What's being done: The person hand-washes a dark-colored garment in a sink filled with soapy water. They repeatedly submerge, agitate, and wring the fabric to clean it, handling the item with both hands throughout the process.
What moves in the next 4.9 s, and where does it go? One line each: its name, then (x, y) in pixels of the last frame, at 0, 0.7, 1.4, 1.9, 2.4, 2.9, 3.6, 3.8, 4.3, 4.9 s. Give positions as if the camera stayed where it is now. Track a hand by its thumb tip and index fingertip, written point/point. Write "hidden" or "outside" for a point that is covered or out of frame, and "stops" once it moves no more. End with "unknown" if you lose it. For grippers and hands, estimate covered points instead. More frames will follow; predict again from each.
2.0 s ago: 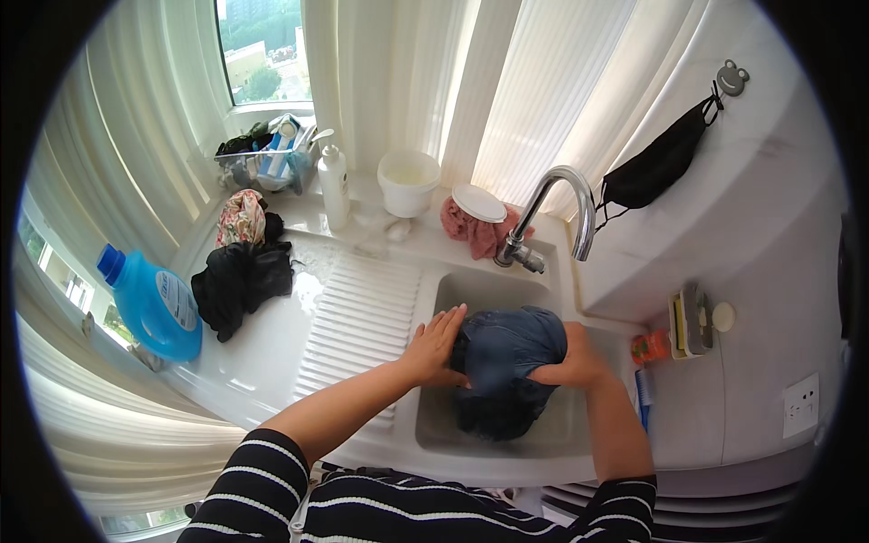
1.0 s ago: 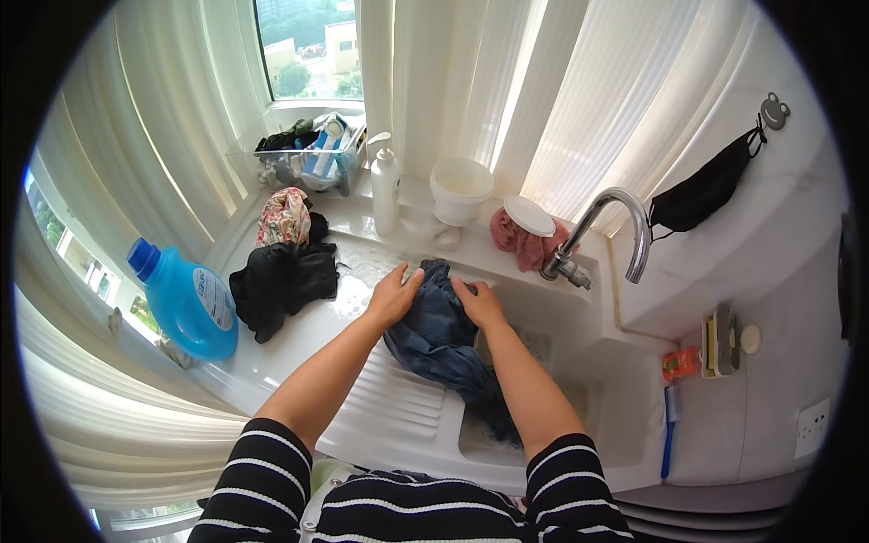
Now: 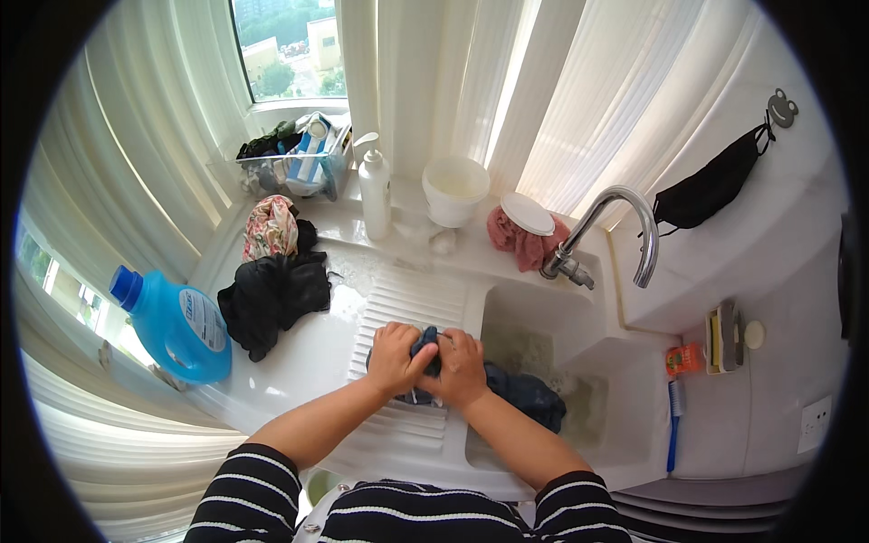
dark blue denim garment: (432, 364) (425, 343) (460, 375) (435, 351) (428, 343) (423, 342) (451, 378) (456, 383) (459, 397) (462, 394)
left hand: (436, 351)/(422, 341) (422, 297)/(408, 283) (424, 404)/(417, 372) (424, 351)/(418, 312) (426, 317)/(415, 300) (420, 305)/(393, 277) (423, 374)/(408, 350) (424, 397)/(404, 385) (412, 407)/(408, 383) (418, 395)/(405, 385)
right hand: (416, 369)/(434, 340) (426, 309)/(448, 292) (421, 416)/(437, 394) (410, 380)/(427, 320) (413, 341)/(437, 306) (416, 328)/(436, 297) (420, 402)/(432, 353) (421, 407)/(429, 379) (414, 437)/(422, 398) (409, 421)/(427, 388)

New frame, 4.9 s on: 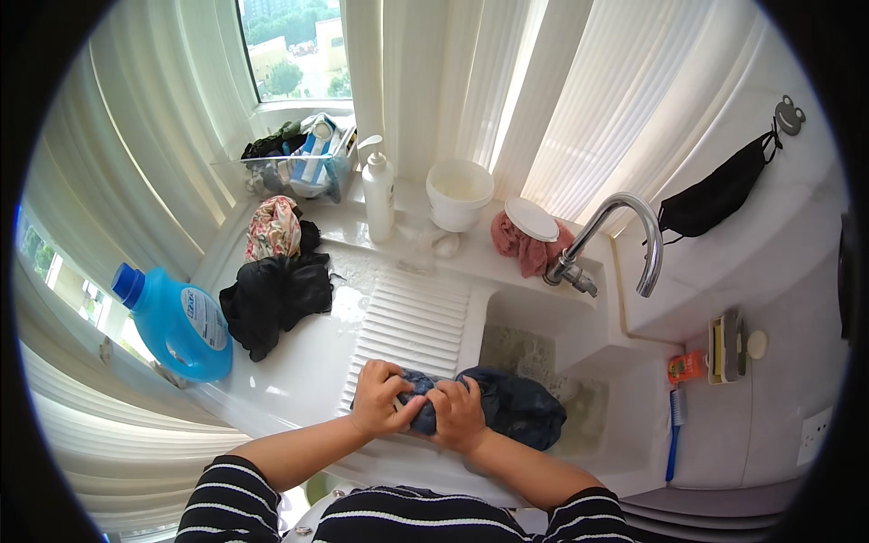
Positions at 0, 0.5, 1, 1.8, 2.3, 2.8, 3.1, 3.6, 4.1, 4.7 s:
dark blue denim garment: (464, 400) (467, 404) (461, 398) (456, 391) (493, 400) (487, 390) (564, 389) (548, 398) (539, 388) (533, 404)
left hand: (419, 400)/(406, 390) (424, 413)/(410, 385) (429, 417)/(418, 376) (428, 342)/(412, 352) (471, 395)/(482, 355) (488, 371)/(482, 361) (525, 372)/(529, 367) (495, 376)/(495, 369) (511, 385)/(494, 350) (512, 409)/(508, 369)
right hand: (409, 426)/(428, 393) (414, 439)/(429, 387) (419, 438)/(430, 386) (461, 407)/(479, 364) (505, 385)/(503, 376) (497, 385)/(500, 366) (627, 368)/(633, 359) (577, 385)/(585, 371) (497, 377)/(507, 346) (536, 410)/(544, 401)

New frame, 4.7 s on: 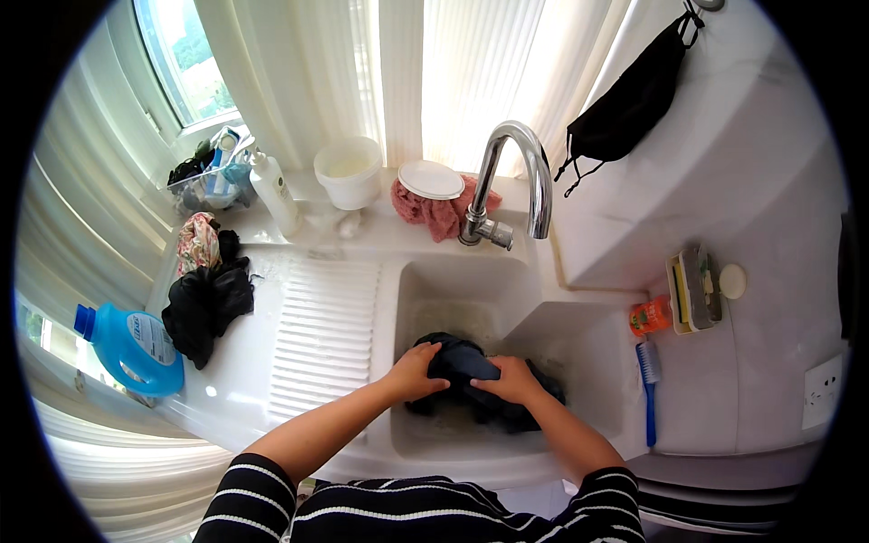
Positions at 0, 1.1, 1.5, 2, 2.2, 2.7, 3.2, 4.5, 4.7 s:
dark blue denim garment: (470, 377) (468, 379) (470, 379) (487, 372) (510, 372) (392, 326) (352, 355) (364, 368) (353, 333)
left hand: (446, 385)/(438, 344) (434, 342)/(421, 329) (441, 355)/(422, 341) (462, 378)/(446, 319) (489, 377)/(490, 332) (336, 279)/(352, 263) (322, 303)/(316, 289) (328, 394)/(316, 373) (328, 302)/(320, 293)
right hand: (473, 384)/(484, 372) (467, 348)/(468, 324) (465, 366)/(465, 330) (520, 360)/(514, 339) (554, 387)/(539, 341) (419, 330)/(426, 283) (325, 312)/(355, 292) (354, 410)/(354, 365) (342, 334)/(359, 291)

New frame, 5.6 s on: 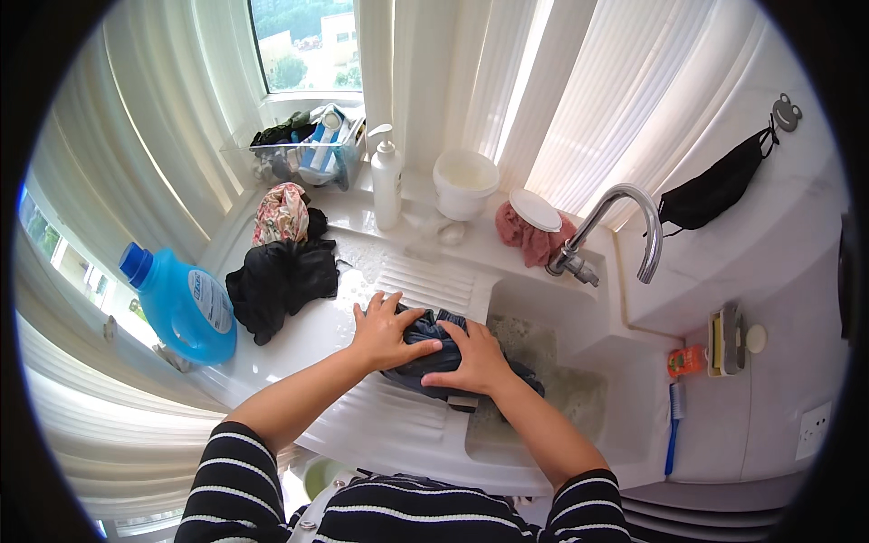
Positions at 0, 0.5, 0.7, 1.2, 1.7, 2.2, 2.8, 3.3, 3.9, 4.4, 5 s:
dark blue denim garment: (440, 356) (439, 338) (440, 381) (441, 365) (426, 340) (432, 333) (431, 337) (435, 341) (439, 345) (452, 365) (449, 367)
left hand: (435, 349)/(417, 312) (424, 317)/(410, 308) (412, 394)/(396, 368) (424, 372)/(403, 341) (436, 324)/(416, 303) (428, 297)/(407, 274) (426, 294)/(410, 283) (426, 299)/(418, 299) (425, 300)/(416, 305) (424, 355)/(409, 347) (424, 371)/(403, 359)
right hand: (428, 381)/(445, 323) (430, 351)/(457, 283) (431, 413)/(456, 364) (440, 400)/(457, 351) (433, 334)/(461, 294) (419, 320)/(440, 289) (418, 332)/(435, 301) (428, 332)/(445, 305) (421, 336)/(435, 314) (431, 386)/(428, 349) (433, 388)/(427, 353)

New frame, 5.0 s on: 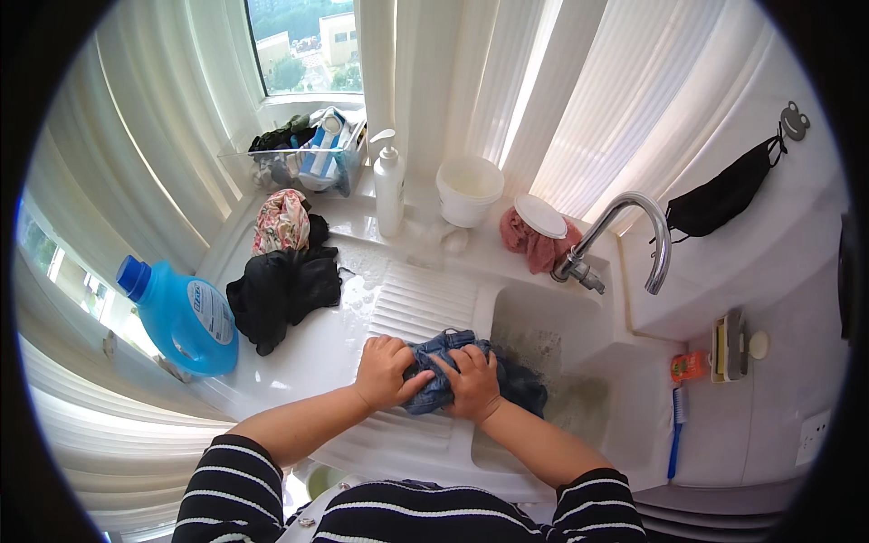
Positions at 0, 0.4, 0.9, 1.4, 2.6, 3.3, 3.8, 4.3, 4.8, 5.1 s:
dark blue denim garment: (454, 372) (431, 354) (465, 377) (420, 343) (551, 388) (535, 416) (533, 393) (533, 399) (536, 400) (546, 409)
left hand: (429, 376)/(408, 365) (413, 342)/(397, 326) (466, 407)/(454, 343) (399, 310)/(401, 292) (532, 369)/(516, 332) (516, 399)/(502, 392) (505, 387)/(515, 366) (506, 352)/(501, 329) (505, 396)/(504, 376) (525, 387)/(506, 382)
right hand: (437, 394)/(431, 359) (443, 371)/(445, 328) (486, 370)/(493, 340) (453, 381)/(467, 341) (548, 403)/(565, 380) (547, 414)/(548, 413) (531, 417)/(531, 395) (568, 381)/(584, 371) (549, 407)/(560, 391) (580, 402)/(582, 398)

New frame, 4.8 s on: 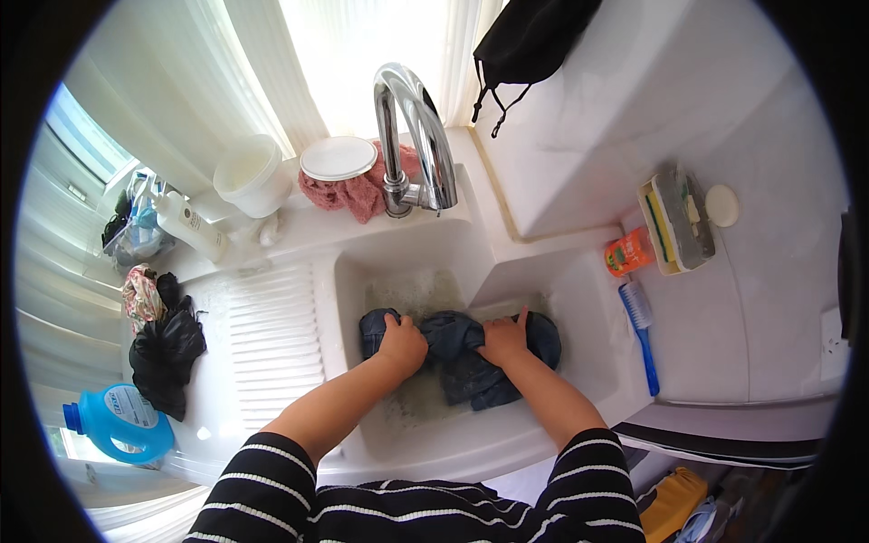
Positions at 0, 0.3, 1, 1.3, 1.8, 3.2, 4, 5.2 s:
dark blue denim garment: (459, 350) (457, 369) (545, 356) (474, 349) (458, 332) (446, 364) (436, 341) (443, 350)
left hand: (419, 361)/(411, 339) (423, 352)/(404, 352) (455, 360)/(451, 323) (379, 300)/(389, 303) (407, 320)/(392, 300) (401, 318)/(416, 327) (388, 306)/(378, 298) (397, 300)/(376, 299)
right hand: (480, 352)/(487, 328) (492, 351)/(499, 341) (619, 382)/(615, 349) (522, 343)/(528, 342) (415, 322)/(415, 294) (416, 301)/(427, 299) (422, 317)/(427, 283) (419, 293)/(427, 286)

